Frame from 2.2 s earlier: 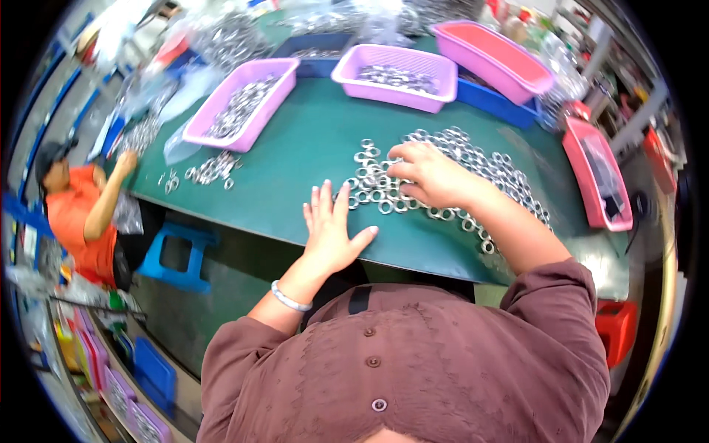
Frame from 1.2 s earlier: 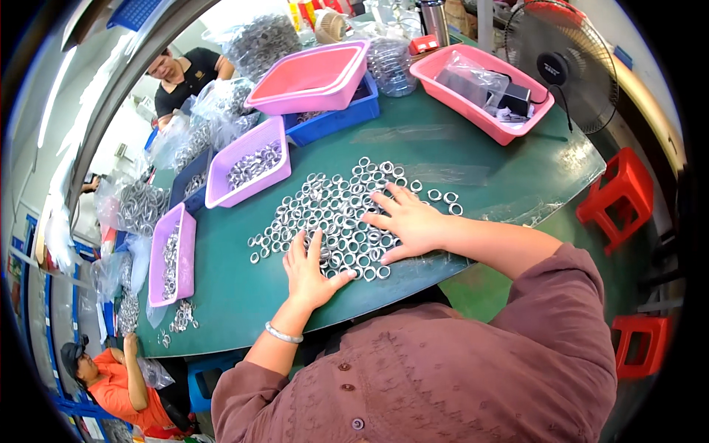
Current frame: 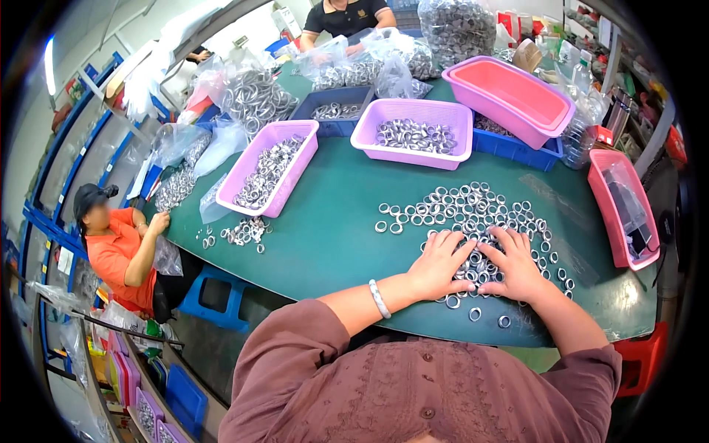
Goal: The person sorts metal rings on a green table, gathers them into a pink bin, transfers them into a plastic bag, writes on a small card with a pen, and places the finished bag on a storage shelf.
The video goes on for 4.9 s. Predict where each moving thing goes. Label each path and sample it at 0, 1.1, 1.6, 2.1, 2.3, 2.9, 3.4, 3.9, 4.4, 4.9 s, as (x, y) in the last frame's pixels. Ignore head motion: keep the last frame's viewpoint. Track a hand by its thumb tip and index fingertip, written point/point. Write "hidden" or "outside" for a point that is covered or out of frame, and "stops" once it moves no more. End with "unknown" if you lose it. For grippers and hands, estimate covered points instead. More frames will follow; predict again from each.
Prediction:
pink mesh bin: (511, 94) (511, 94) (512, 89) (502, 89) (520, 51) (307, 349) (286, 348) (412, 335) (437, 351) (436, 354)
pile of metal rings: (479, 233) (485, 243) (485, 243) (485, 243) (485, 243) (485, 243) (485, 243) (470, 239) (471, 258) (461, 258)
left hand: (469, 288)/(474, 240) (432, 230)/(417, 195) (406, 231)/(391, 205) (401, 229)/(387, 205) (405, 215)/(392, 191) (222, 359)/(243, 334) (235, 359)/(251, 343) (354, 322)/(366, 315) (383, 326)/(394, 318) (383, 329)/(396, 318)
right hand: (482, 291)/(482, 247) (536, 143)/(551, 121) (526, 125)/(526, 120) (527, 87)/(531, 89) (558, 56)/(562, 56) (368, 403)/(375, 396) (542, 293)/(567, 251) (481, 296)/(498, 253) (447, 307)/(445, 273) (429, 302)/(430, 272)

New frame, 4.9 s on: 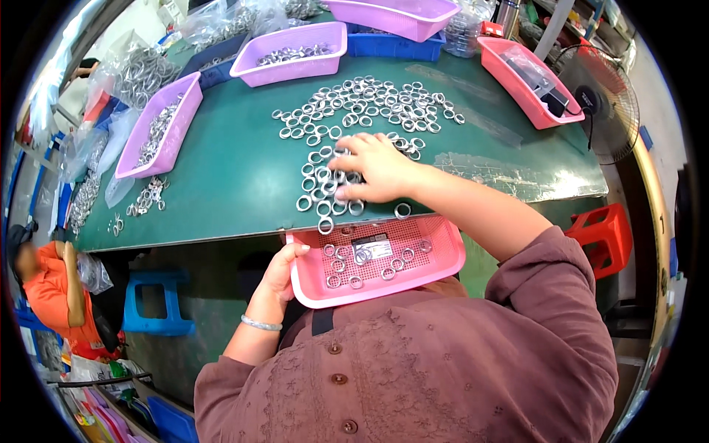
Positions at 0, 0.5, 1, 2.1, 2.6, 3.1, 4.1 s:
pink mesh bin: (376, 259) (372, 259) (372, 257) (366, 258) (365, 257) (358, 267) (349, 262)
pile of metal rings: (360, 138) (353, 140) (348, 143) (327, 147) (330, 180) (321, 198) (330, 221)
left hand: (305, 247)/(318, 234) (302, 251)/(313, 236) (302, 249)/(314, 227) (301, 253)/(310, 229) (299, 251)/(312, 228) (300, 256)/(316, 232) (285, 259)/(297, 233)
right hand: (342, 196)/(334, 167) (398, 116)/(399, 85) (377, 158)/(372, 128) (343, 105)/(340, 85) (352, 167)/(348, 142) (360, 273)/(332, 236) (314, 190)/(305, 162)

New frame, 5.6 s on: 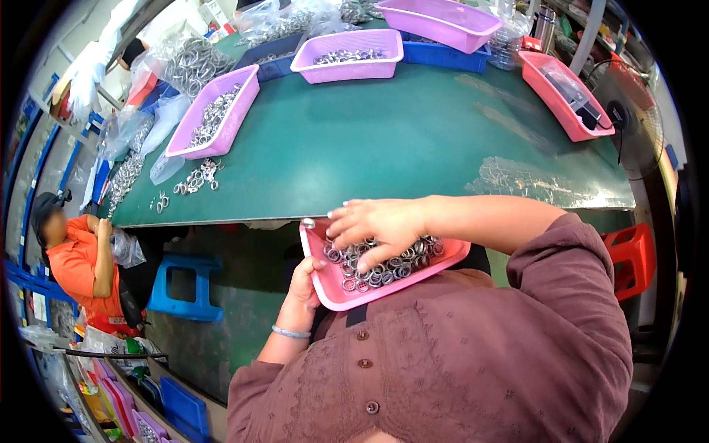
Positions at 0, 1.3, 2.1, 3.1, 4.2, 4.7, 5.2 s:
pink mesh bin: (380, 264) (237, 271) (412, 142) (420, 139) (431, 167) (431, 167) (440, 167)
pile of metal rings: (384, 261) (243, 277) (413, 151) (420, 145) (417, 129) stops
left hand: (324, 262)/(337, 242) (201, 344)/(198, 303) (350, 134)/(356, 138) (365, 117)/(366, 127) outside outside outside
right hand: (365, 272)/(337, 249) (321, 211)/(312, 200) (482, 145)/(477, 131) (489, 150)/(488, 138) (485, 167)/(490, 155) (486, 166)/(489, 155) (495, 164)/(498, 153)

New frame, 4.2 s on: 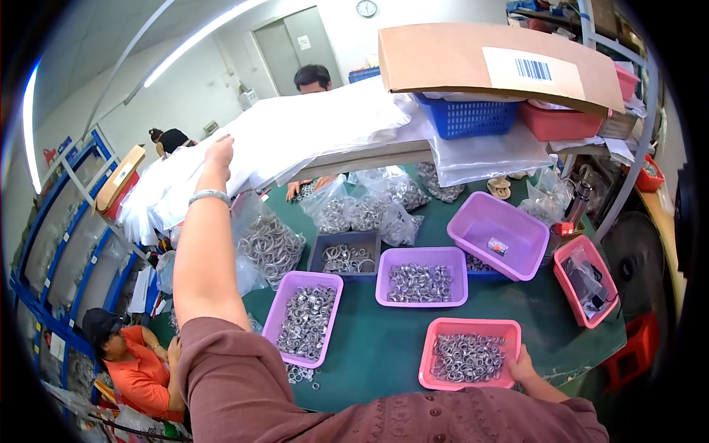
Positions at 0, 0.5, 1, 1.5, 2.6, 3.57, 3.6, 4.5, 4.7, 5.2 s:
clear plastic bag: hidden hidden hidden hidden hidden (392, 180) (403, 199) (409, 344) (401, 352) (388, 329)
left hand: (238, 138)/(236, 137) (224, 138)/(214, 133) (237, 107)/(238, 108) (206, 136)/(201, 127) (246, 176)/(237, 138) (274, 172)/(272, 139) (276, 173)/(272, 135) (378, 321)/(420, 323) (380, 337)/(399, 325) (363, 347)/(361, 324)
right hand: (509, 359)/(515, 347) (510, 358)/(514, 346) (516, 357)/(520, 345) (510, 359)/(515, 346) (400, 170)/(392, 137) (430, 184)/(430, 181) (448, 196)/(449, 196) (446, 367)/(454, 363) (435, 371)/(445, 370) (454, 317)/(446, 317)

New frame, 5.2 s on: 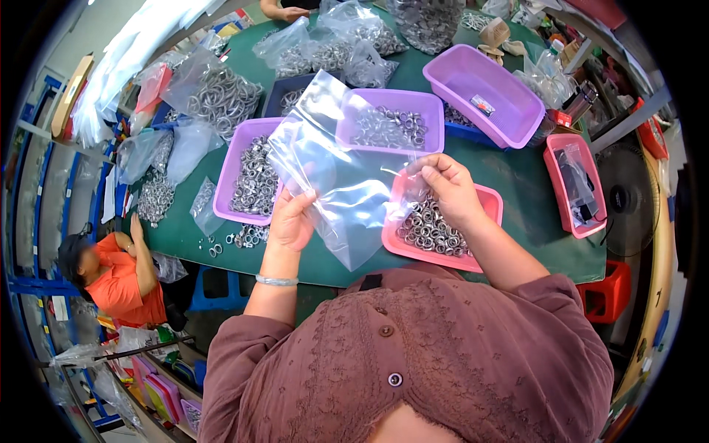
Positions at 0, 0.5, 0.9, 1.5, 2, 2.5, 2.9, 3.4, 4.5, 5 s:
pink mesh bin: (442, 221) (442, 221) (442, 221) (442, 221) (442, 221) (442, 221) (442, 221) (436, 220) (474, 188) (457, 206)
pile of metal rings: (432, 227) (432, 227) (432, 227) (432, 227) (432, 227) (432, 227) (432, 227) (432, 227) (483, 188) (457, 206)
clear plastic bag: (341, 172) (319, 206) (311, 212) (333, 210) (348, 206) (366, 207) (364, 209) (359, 199) (344, 199) (344, 199)
left hand: (312, 193)/(311, 166) (321, 203)/(323, 181) (297, 203)/(311, 179) (298, 191)/(305, 177) (365, 205)/(361, 209) (351, 215)/(363, 210) (363, 204)/(361, 198) (352, 190)/(354, 176) (398, 192)/(399, 177) (392, 204)/(385, 190)
right hand: (425, 164)/(414, 164) (372, 186)/(373, 169) (354, 190)/(336, 187) (365, 193)/(358, 191) (356, 226)/(375, 227) (407, 176)/(409, 190) (389, 223)/(389, 208) (481, 219)/(487, 220) (532, 204)/(533, 174) (505, 225)/(507, 203)

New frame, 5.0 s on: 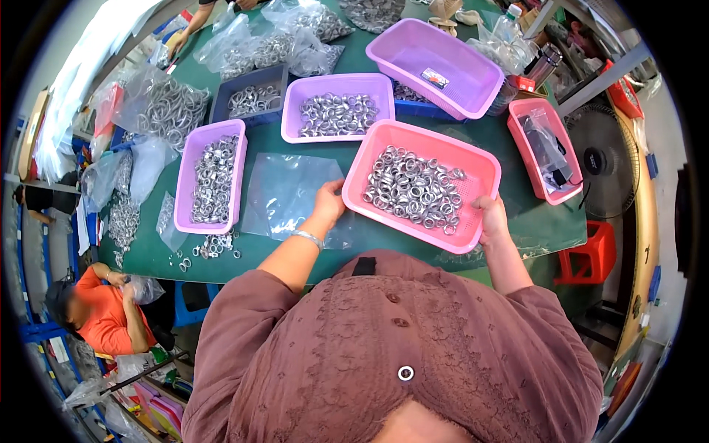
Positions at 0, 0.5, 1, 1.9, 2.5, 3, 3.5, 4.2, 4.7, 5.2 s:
pink mesh bin: (421, 186) (422, 197) (412, 204) (396, 181) (358, 163) (333, 176) (313, 175) (287, 181) (268, 185) (265, 194)
pile of metal rings: (413, 189) (415, 199) (406, 206) (400, 178) (348, 182) (320, 197) (314, 203) (303, 214) (301, 223) (299, 234)
clear plastic bag: (294, 199) (297, 198) (318, 217) (310, 214) (300, 235) (299, 247) (295, 245) (288, 254) (288, 258) (287, 262)
left hand: (353, 192)/(345, 179) (340, 201)/(331, 198) (348, 182)/(348, 183) (346, 183)/(339, 158) (328, 192)/(321, 164) (312, 198)/(310, 175) (305, 202)/(302, 181) (292, 207)/(289, 195) (290, 211)/(288, 192) (288, 214)/(288, 195)
right hand: (473, 201)/(473, 179) (469, 214)/(472, 193) (459, 223)/(459, 202) (443, 179)/(454, 143) (385, 152)/(395, 111) (358, 167)/(361, 118) (333, 172)/(328, 122) (323, 189)/(305, 139) (313, 198)/(280, 152) (316, 201)/(282, 158)

